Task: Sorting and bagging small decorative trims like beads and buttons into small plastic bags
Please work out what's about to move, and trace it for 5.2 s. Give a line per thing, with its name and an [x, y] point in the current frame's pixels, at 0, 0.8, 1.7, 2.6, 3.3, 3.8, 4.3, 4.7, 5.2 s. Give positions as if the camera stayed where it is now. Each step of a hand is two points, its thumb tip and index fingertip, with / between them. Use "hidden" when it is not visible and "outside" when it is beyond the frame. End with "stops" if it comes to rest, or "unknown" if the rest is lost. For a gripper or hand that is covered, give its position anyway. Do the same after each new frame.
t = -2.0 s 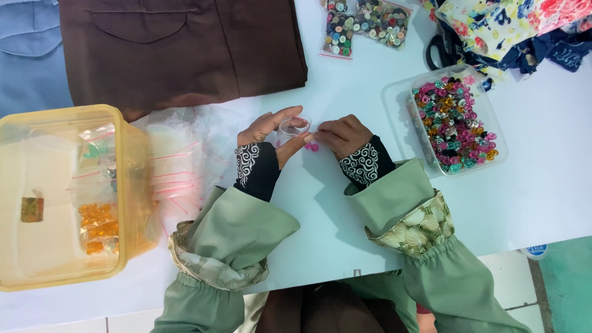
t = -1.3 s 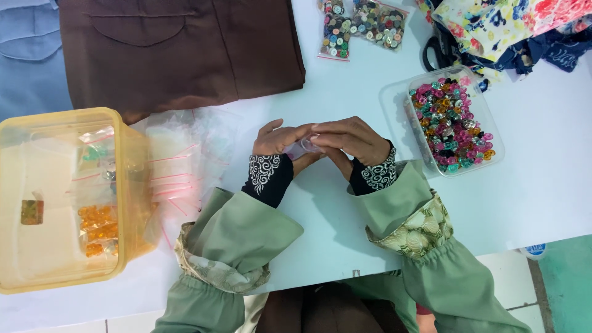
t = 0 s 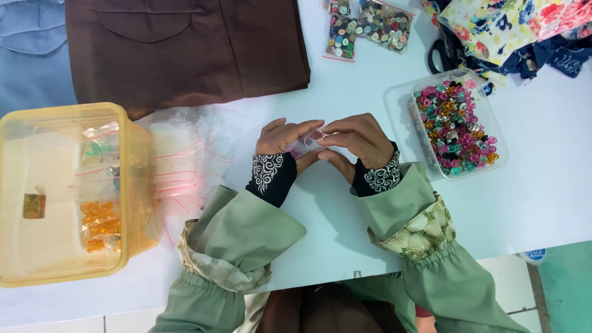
small clear zip bag with pink beads: [306, 143] [317, 129] [316, 146] [323, 132] [321, 146] [329, 138] [332, 116] [333, 114] [332, 136]
left hand: [326, 147]/[317, 130] [314, 157]/[320, 132] [307, 144]/[313, 125] [309, 127]/[305, 112] [318, 132]/[325, 132] [326, 141]/[327, 126] [322, 148]/[320, 126] [322, 139]/[316, 120] [321, 139]/[319, 119]
right hand: [318, 150]/[319, 138] [347, 123]/[351, 106] [325, 138]/[327, 137] [345, 119]/[340, 124] [336, 130]/[337, 124] [347, 120]/[345, 123] [328, 141]/[332, 126] [332, 138]/[336, 121] [335, 130]/[332, 128]

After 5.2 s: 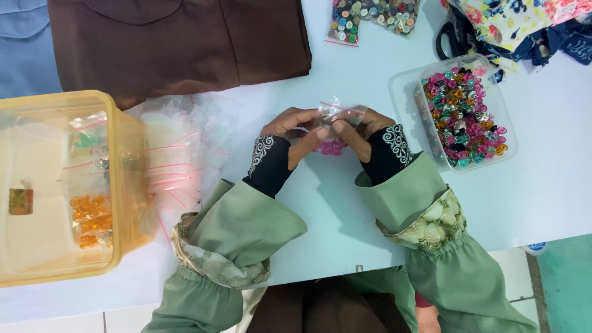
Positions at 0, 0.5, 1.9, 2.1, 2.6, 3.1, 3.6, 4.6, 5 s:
small clear zip bag with pink beads: [335, 128] [325, 133] [320, 133] [312, 140] [79, 191] [118, 183] [99, 188] stops
empty clear plastic bag: hidden hidden hidden hidden hidden hidden hidden [220, 136] [231, 129]
left hand: [324, 131]/[322, 109] [308, 132]/[314, 120] [317, 134]/[314, 111] [306, 145]/[301, 120] [97, 189]/[35, 140] [108, 172]/[103, 150] [320, 185]/[325, 153] [210, 136]/[204, 119] [212, 140]/[209, 130]
right hand: [338, 121]/[335, 118] [333, 126]/[333, 125] [331, 126]/[331, 122] [326, 129]/[326, 123] [129, 180]/[118, 120] [206, 196]/[190, 184] [422, 119]/[425, 104] [237, 143]/[225, 122] [250, 133]/[259, 138]

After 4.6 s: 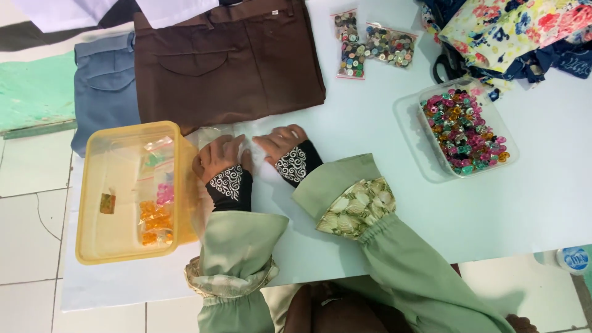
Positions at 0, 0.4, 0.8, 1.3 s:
empty clear plastic bag: [254, 153] [264, 146] [269, 150] hidden
left hand: [246, 153]/[242, 139] [248, 155]/[246, 147] [262, 160]/[257, 147] [378, 169]/[380, 153]
right hand: [268, 158]/[259, 141] [279, 149]/[286, 153] [282, 159]/[273, 150] [453, 128]/[457, 123]

